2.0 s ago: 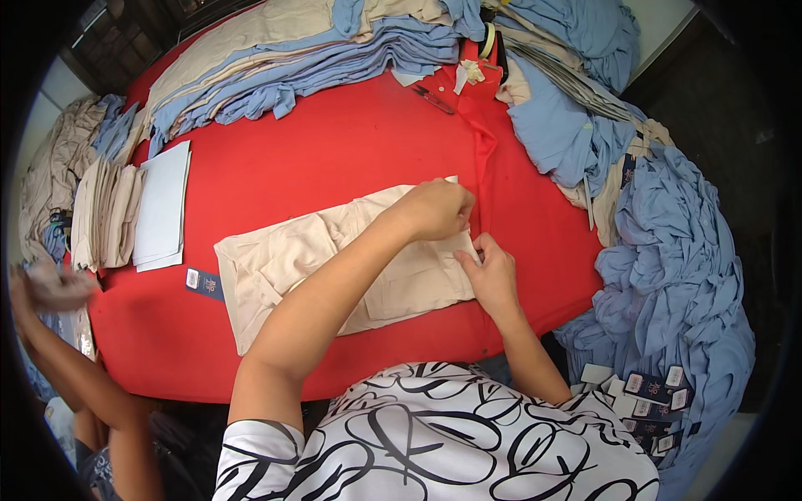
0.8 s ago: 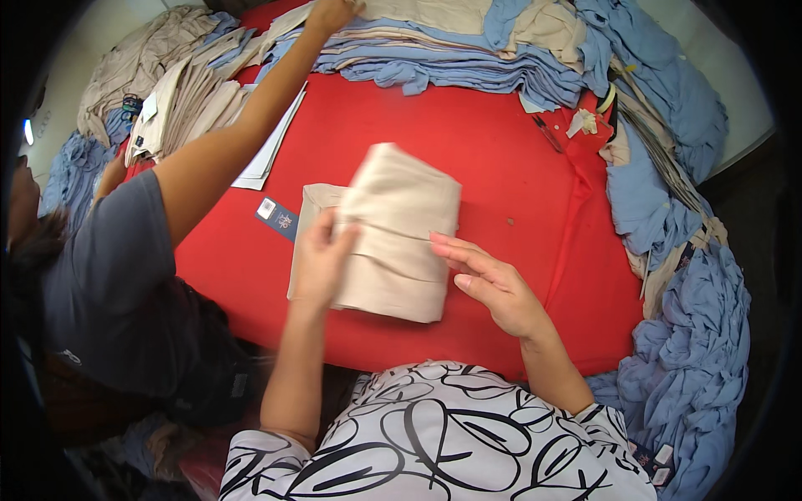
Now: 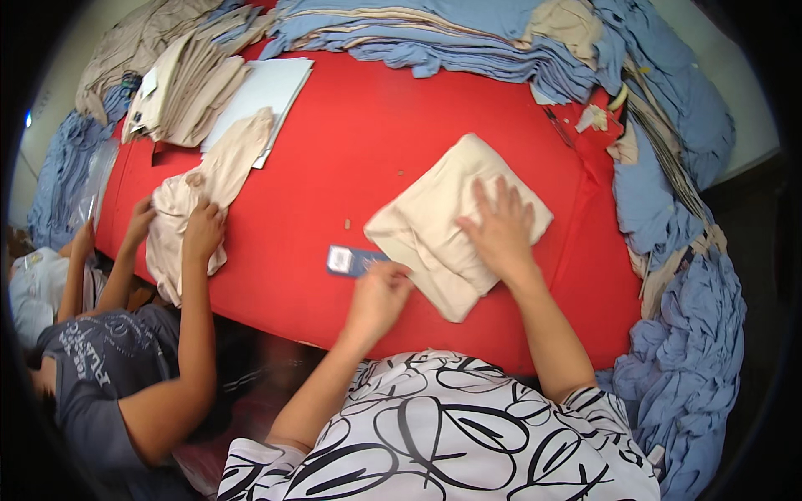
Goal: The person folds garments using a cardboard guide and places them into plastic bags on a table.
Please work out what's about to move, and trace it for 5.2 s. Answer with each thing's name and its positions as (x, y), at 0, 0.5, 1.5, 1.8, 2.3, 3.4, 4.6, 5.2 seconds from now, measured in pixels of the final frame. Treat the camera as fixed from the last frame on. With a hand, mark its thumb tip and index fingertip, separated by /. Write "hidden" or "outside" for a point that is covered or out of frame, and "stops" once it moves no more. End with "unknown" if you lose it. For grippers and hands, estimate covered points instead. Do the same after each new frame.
beige shirt with navy tag: (459, 225) (467, 226) (462, 228) (461, 227) (460, 235) (454, 242) (455, 236) (460, 239)
left hand: (409, 284)/(404, 274) (411, 246)/(397, 227) (404, 265)/(401, 254) (403, 261)/(390, 258) (397, 266)/(379, 258) (383, 272)/(377, 257) (414, 158)/(414, 153) (421, 161)/(417, 153)
right hand: (462, 217)/(481, 186) (494, 243)/(503, 215) (489, 281)/(488, 293) (480, 285)/(490, 294) (481, 296)/(496, 301) (488, 332)/(484, 314) (509, 177)/(506, 165) (516, 173)/(512, 172)

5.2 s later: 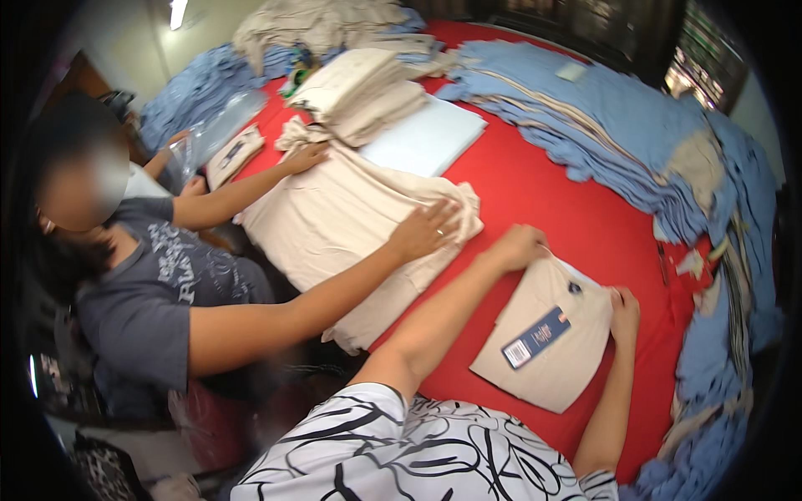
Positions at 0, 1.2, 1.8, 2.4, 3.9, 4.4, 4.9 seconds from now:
beige shirt with navy tag: (549, 332) (531, 333) (538, 332) (540, 331) (543, 330) (542, 319) (543, 318)
left hand: (549, 255)/(547, 246) outside outside/(606, 495) (531, 256)/(528, 243) (542, 249)/(549, 242) (545, 240)/(548, 235) (543, 240)/(545, 231)
right hand: (615, 293)/(612, 290) (605, 292)/(604, 289) (608, 291)/(608, 290) (548, 320)/(564, 303) (608, 300)/(614, 297) (606, 298)/(611, 291) (611, 292)/(614, 283)

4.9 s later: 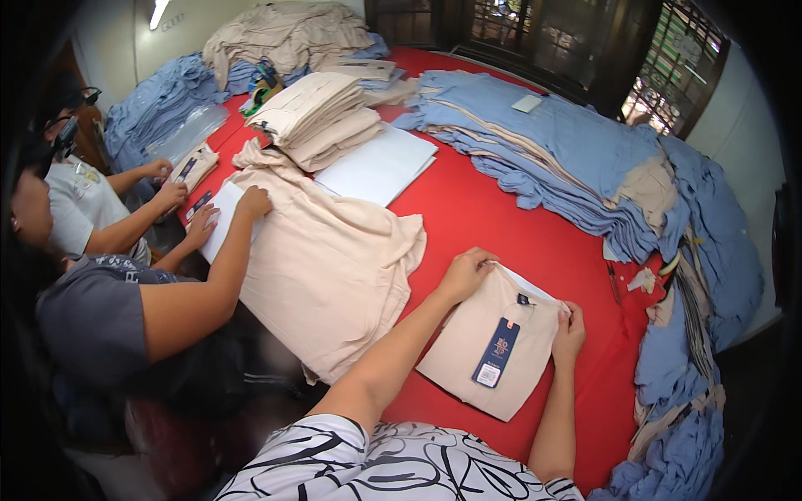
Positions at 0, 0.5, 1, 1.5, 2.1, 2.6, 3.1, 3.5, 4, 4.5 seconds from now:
beige shirt with navy tag: (495, 341) (485, 329) (497, 325) stops
left hand: (492, 265)/(494, 257) (492, 249)/(493, 246) (539, 407)/(556, 405) (367, 498)/(378, 497) outside outside outside outside outside (353, 495)/(360, 493)
right hand: (563, 311)/(565, 303) (584, 427)/(581, 422) outside outside outside outside outside outside outside outside

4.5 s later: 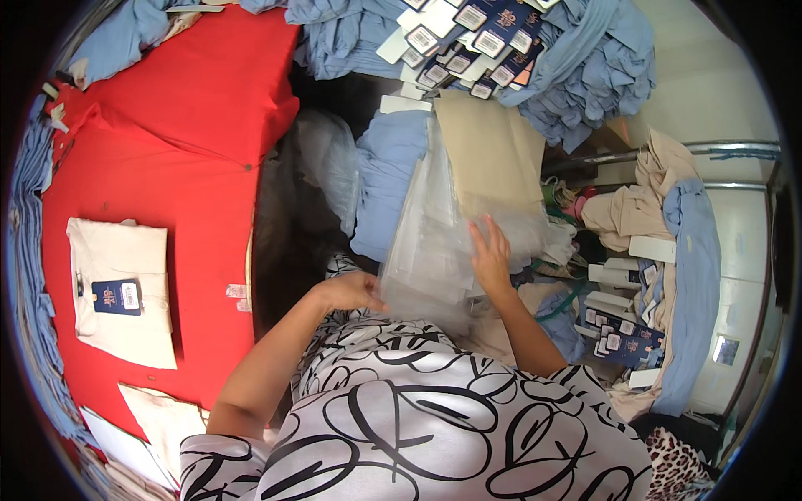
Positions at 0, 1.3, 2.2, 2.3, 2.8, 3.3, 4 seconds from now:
clear plastic bag: (426, 250) (469, 255) (460, 256) (449, 252) (154, 114) (128, 157) (139, 143)
cardboard sheet: hidden hidden hidden hidden (150, 84) (123, 151) (135, 138)
left hand: (392, 308)/(392, 292) (437, 248)/(436, 252) (440, 296)/(443, 273) (442, 307)/(450, 280) (158, 224)/(122, 189) (162, 209)/(132, 203) (159, 124)/(145, 109)
right hand: (476, 257)/(473, 224) (475, 295)/(472, 293) (479, 276)/(475, 284) (476, 257)/(474, 248) (356, 171)/(344, 163) (188, 158)/(168, 162) (198, 153)/(188, 157)

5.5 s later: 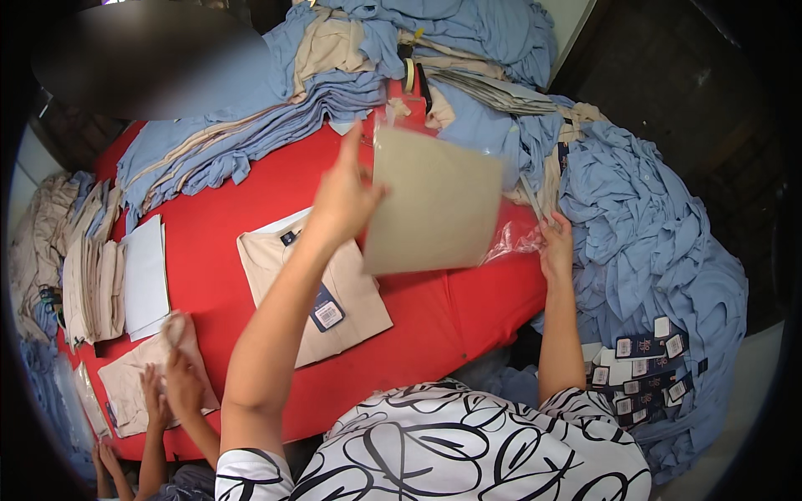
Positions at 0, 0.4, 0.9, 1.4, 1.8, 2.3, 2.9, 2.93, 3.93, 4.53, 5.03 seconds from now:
clear plastic bag: (451, 207) (411, 144) (230, 177) (259, 388) (287, 425) (204, 447) (308, 447) (316, 439) (346, 394) (348, 375) (344, 344)
cardboard sheet: (432, 203) (461, 173) (449, 229) stops
left hand: (379, 189)/(372, 134) (358, 42)/(392, 31) (82, 151)/(91, 114) (251, 413)/(135, 284) (240, 411)/(222, 373) (193, 492)/(186, 486) (251, 415)/(257, 415) (259, 404)/(265, 404) (274, 360)/(279, 364) (284, 325)/(279, 327) (269, 301)/(265, 299)
right hand: (541, 218)/(544, 212) (519, 220)/(512, 207) (417, 173)/(412, 138) (369, 403)/(295, 461) (408, 439)/(304, 500) (309, 432)/(301, 432) (348, 414)/(340, 411) (360, 396)/(350, 390) (376, 325)/(377, 305) (400, 302)/(400, 299) (372, 260)/(373, 256)

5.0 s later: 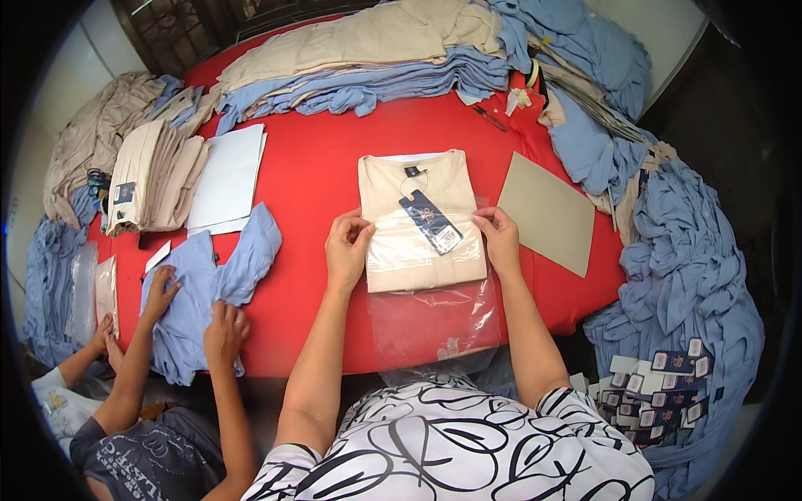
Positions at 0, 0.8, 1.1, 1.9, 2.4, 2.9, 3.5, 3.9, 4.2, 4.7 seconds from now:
beige shirt with navy tag: (421, 222) (419, 222) (393, 195) (380, 207) (391, 148) (383, 166) (401, 168) (404, 179) stops
clear plastic bag: (429, 288) (420, 253) (384, 207) (399, 224) (402, 174) (397, 195) (408, 204) (415, 201) (416, 206) (406, 199)
left hand: (372, 226)/(366, 224) (365, 181)/(361, 179) (400, 113)/(377, 110) (513, 290)/(510, 267) (417, 221)/(389, 188) (399, 245)/(406, 221) (390, 279)/(401, 246) (402, 275)/(421, 244) (400, 281)/(424, 255) (400, 292)/(419, 271)
right hand: (476, 219)/(476, 216) (453, 167)/(454, 166) (469, 163)/(469, 163) (432, 242)/(427, 239) (447, 206)/(438, 186) (372, 157)/(366, 139) (400, 173)/(407, 141) (440, 281)/(435, 273) (456, 286)/(452, 278) (371, 192)/(377, 157)

